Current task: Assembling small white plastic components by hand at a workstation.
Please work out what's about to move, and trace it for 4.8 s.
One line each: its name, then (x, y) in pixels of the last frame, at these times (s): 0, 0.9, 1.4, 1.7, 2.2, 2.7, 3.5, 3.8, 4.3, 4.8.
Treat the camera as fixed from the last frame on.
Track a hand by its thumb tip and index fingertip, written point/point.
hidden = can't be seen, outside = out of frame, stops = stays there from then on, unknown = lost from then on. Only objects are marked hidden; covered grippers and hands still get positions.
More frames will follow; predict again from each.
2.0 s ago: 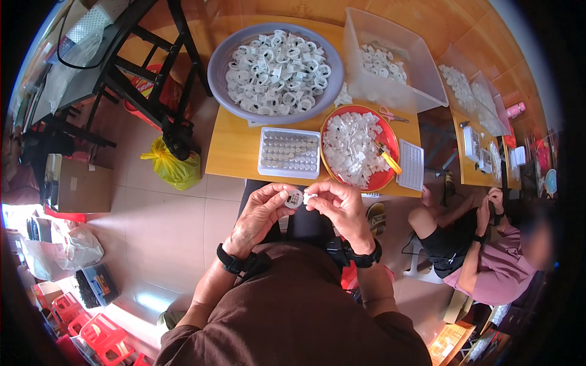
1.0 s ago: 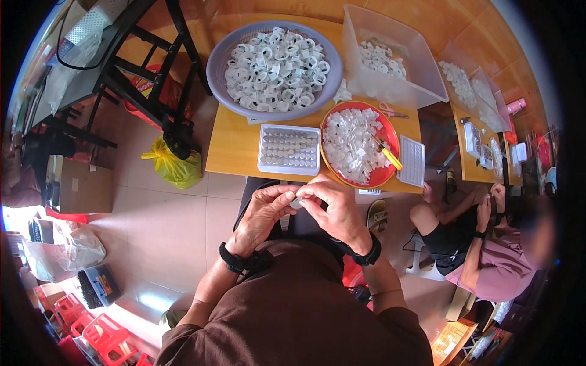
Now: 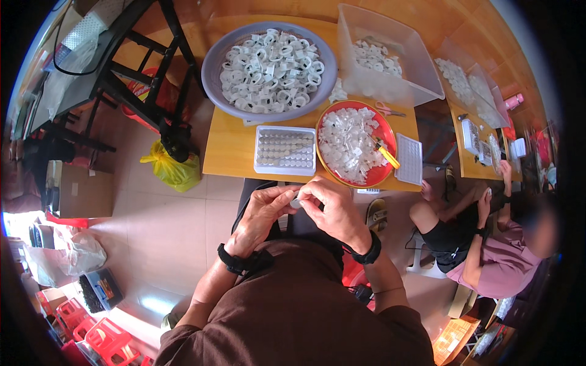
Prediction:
round white plastic housing: (296, 201) (297, 192) (290, 191) (283, 187) (289, 190) (289, 197) (292, 192) stops
left hand: (290, 193)/(301, 190) (294, 192)/(299, 187) (289, 192)/(291, 189) (280, 186)/(283, 182) (285, 197)/(286, 179) (280, 206)/(285, 191) (282, 198)/(288, 180) (280, 204)/(289, 186) (283, 200)/(282, 187) (284, 199)/(284, 185)
right hand: (304, 198)/(306, 197) (302, 195)/(304, 190) (293, 194)/(296, 191) (289, 187)/(293, 181) (291, 190)/(291, 184) (291, 197)/(290, 191) (295, 195)/(295, 186) (292, 199)/(293, 190) (295, 200)/(300, 194) (295, 198)/(301, 190)

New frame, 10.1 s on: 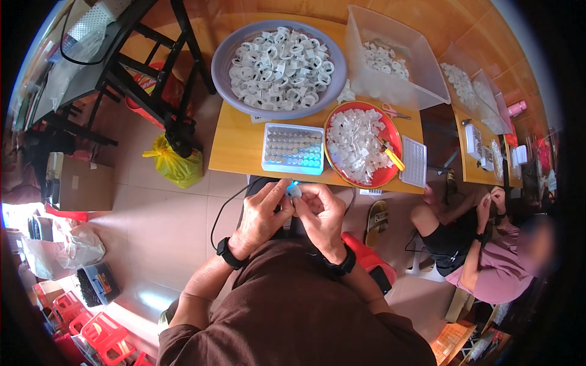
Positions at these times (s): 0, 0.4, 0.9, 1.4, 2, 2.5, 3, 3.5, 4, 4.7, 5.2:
round white plastic housing: hidden hidden hidden hidden hidden (302, 92) (306, 95) (290, 195) (294, 199) (300, 198) (309, 197)
left hand: (286, 199)/(290, 179) (288, 194)/(288, 180) (289, 194)/(286, 185) (283, 191)/(280, 185) (276, 188)/(277, 183) (271, 190)/(275, 188) (276, 185)/(280, 185) (278, 188)/(293, 181) (283, 190)/(298, 189) (295, 191)/(307, 184) (295, 191)/(306, 185)
right hand: (296, 199)/(299, 188) (296, 194)/(300, 178) (297, 193)/(303, 183) (290, 192)/(294, 188) (359, 91)/(358, 83) (310, 94)/(304, 93) (311, 88)/(308, 87) (300, 187)/(295, 183) (379, 172)/(380, 169) (303, 207)/(307, 192) (310, 205)/(316, 187)

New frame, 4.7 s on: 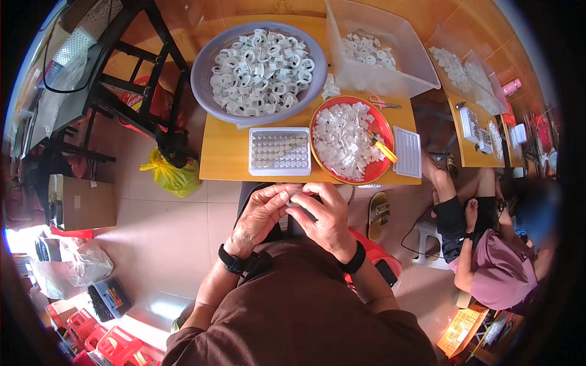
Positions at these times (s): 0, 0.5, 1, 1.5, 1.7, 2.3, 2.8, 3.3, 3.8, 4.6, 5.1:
round white plastic housing: (289, 201) (297, 199) (304, 196) (300, 198) (300, 198) (297, 209) (292, 204) (291, 201) (289, 202) (294, 196) (288, 196)
small white plastic cover: hidden hidden hidden hidden hidden hidden hidden hidden (361, 161) (333, 173) (336, 168)
left hand: (283, 194)/(296, 186) (283, 195)/(295, 187) (301, 205)/(302, 191) (295, 202)/(296, 197) (293, 202)/(295, 198) (290, 199)/(295, 197) (282, 197)/(289, 192) (280, 193)/(287, 189) (278, 195)/(286, 191) (283, 191)/(291, 185) (274, 191)/(285, 184)
right hand: (293, 209)/(295, 195) (299, 208)/(303, 189) (306, 197)/(307, 192) (300, 198)/(304, 195) (299, 197)/(304, 196) (301, 206)/(301, 197) (358, 164)/(359, 158) (358, 170)/(359, 165) (365, 161)/(366, 154) (337, 175)/(336, 162) (339, 169)/(338, 160)

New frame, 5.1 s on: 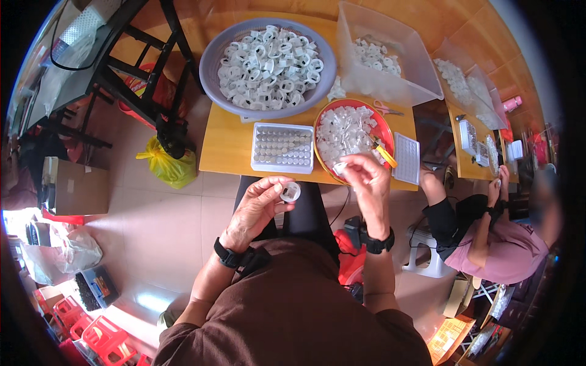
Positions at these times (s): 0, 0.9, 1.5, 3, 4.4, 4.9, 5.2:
round white plastic housing: (290, 192) (276, 190) (278, 189) (275, 186) (280, 189) stops
left hand: (277, 186)/(288, 180) (263, 185)/(274, 179) (266, 184)/(276, 178) (264, 184)/(270, 179) (272, 185)/(278, 180) (277, 184)/(282, 181) (278, 184)/(284, 182)
right hand: (342, 169)/(342, 160) (311, 145)/(313, 142) (311, 144)/(310, 143) (303, 172)/(303, 165) (290, 190)/(288, 187) stops

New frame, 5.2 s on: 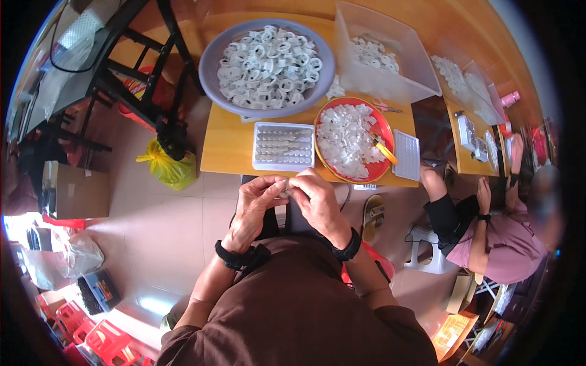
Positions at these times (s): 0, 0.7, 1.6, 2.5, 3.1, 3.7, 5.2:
round white plastic housing: (285, 189) (291, 196) (287, 193) (291, 196) (301, 199) (294, 200) (294, 196)
small white plastic cover: hidden hidden (341, 162) (339, 164) (320, 187) (306, 193) (298, 192)
small silver button batteries: hidden hidden (287, 194) (290, 196) (301, 199) (294, 200) hidden
left hand: (279, 184)/(285, 181) (286, 193)/(292, 189) (279, 188)/(286, 185) (282, 191)/(290, 187) (296, 195)/(306, 188) (287, 194)/(301, 191) (287, 191)/(296, 184)
right hand: (294, 189)/(292, 184) (292, 196)/(299, 192) (345, 160)/(342, 163) (346, 160)/(340, 157) (326, 183)/(318, 177) (310, 186)/(301, 187) (302, 194)/(303, 188)

